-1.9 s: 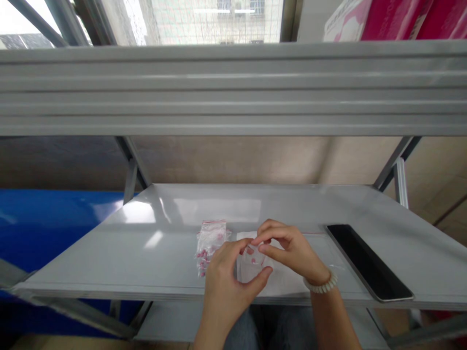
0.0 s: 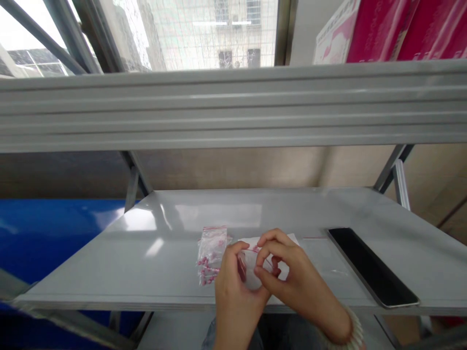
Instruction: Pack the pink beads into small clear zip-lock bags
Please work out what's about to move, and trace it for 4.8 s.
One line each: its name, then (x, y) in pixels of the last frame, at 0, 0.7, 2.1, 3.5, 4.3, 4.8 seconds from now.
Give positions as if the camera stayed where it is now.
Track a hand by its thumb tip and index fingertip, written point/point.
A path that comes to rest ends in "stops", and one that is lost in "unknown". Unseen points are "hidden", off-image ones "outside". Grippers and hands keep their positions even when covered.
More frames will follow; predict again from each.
small clear zip-lock bag: (252, 270) (263, 279) (261, 278) (213, 250) (214, 245) (214, 245)
small clear zip-lock bag: (326, 258) (326, 258) (326, 258) (326, 258) (317, 249) (313, 255)
pink beads: hidden (267, 295) (259, 288) (212, 265) (210, 257) (210, 257)
left hand: (265, 267)/(250, 248) (254, 258)/(256, 260) (247, 262)/(250, 267) (204, 226)/(205, 231) (320, 279)/(332, 277) (291, 251)/(304, 249)
right hand: (260, 270)/(258, 274) (271, 258)/(268, 265) (261, 260)/(262, 264) (224, 227)/(222, 223) (327, 243)/(308, 230) (311, 239)/(308, 239)

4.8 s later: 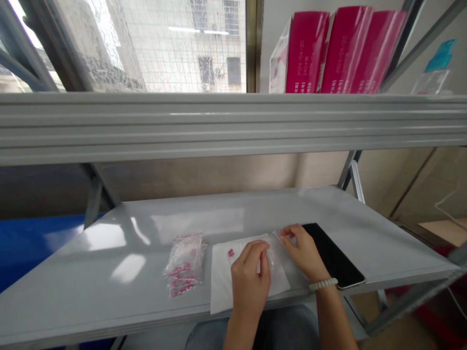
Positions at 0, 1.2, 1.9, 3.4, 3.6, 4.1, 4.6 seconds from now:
small clear zip-lock bag: (275, 253) (236, 258) (227, 269) (232, 266) (230, 267) (211, 276) (215, 281)
left hand: (261, 252)/(273, 248) (236, 251)/(237, 255) (229, 248)/(230, 261) (242, 271)/(238, 244) (246, 276)/(237, 248) (230, 274)/(221, 260) (237, 277)/(222, 268)
right hand: (283, 238)/(280, 239) (238, 248)/(247, 237) (228, 255)/(239, 248) (243, 256)/(248, 251) (242, 256)/(247, 253) (241, 245)/(242, 247) (235, 255)/(233, 257)

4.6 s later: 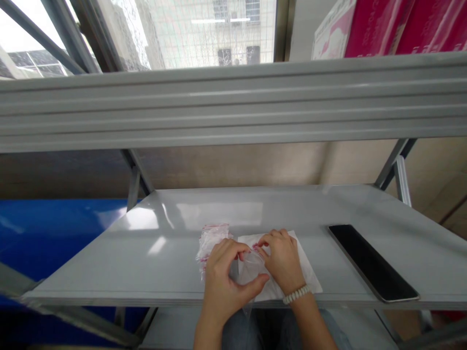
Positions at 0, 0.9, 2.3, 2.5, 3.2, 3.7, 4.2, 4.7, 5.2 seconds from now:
small clear zip-lock bag: (250, 271) (252, 272) (249, 270) (250, 271) (248, 270) (251, 272) (252, 272) (261, 266) (264, 264)
pink beads: (255, 247) (256, 245) (258, 245) (256, 246) (254, 247) (252, 249) (262, 269) (274, 295) (270, 277)
left hand: (268, 269)/(251, 259) (266, 269)/(254, 257) (260, 265)/(249, 259) (259, 266)/(250, 258) (256, 262)/(247, 256) (261, 265)/(253, 260) (258, 261)/(249, 258) (268, 262)/(258, 250) (254, 250)/(260, 253)
right hand: (260, 246)/(258, 249) (265, 244)/(255, 240) (259, 247)/(256, 250) (259, 240)/(257, 243) (260, 249)/(255, 251) (258, 248)/(252, 250) (259, 250)/(260, 254) (265, 247)/(267, 248) (273, 243)/(274, 244)

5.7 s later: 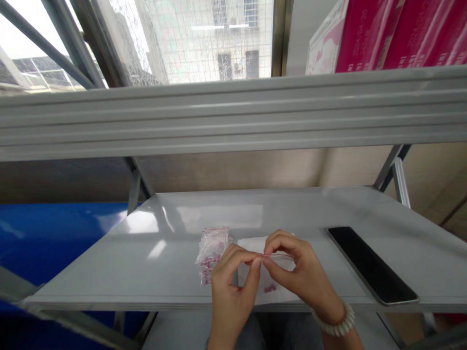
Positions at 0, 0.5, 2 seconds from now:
small clear zip-lock bag: (267, 274) (270, 272) (217, 252)
pink beads: (270, 288) (266, 285) (226, 275)
left hand: (258, 256)/(264, 266) (258, 255)/(264, 265) (201, 234)/(204, 237)
right hand: (265, 258)/(266, 262) (269, 255)/(267, 259) (223, 222)/(224, 228)

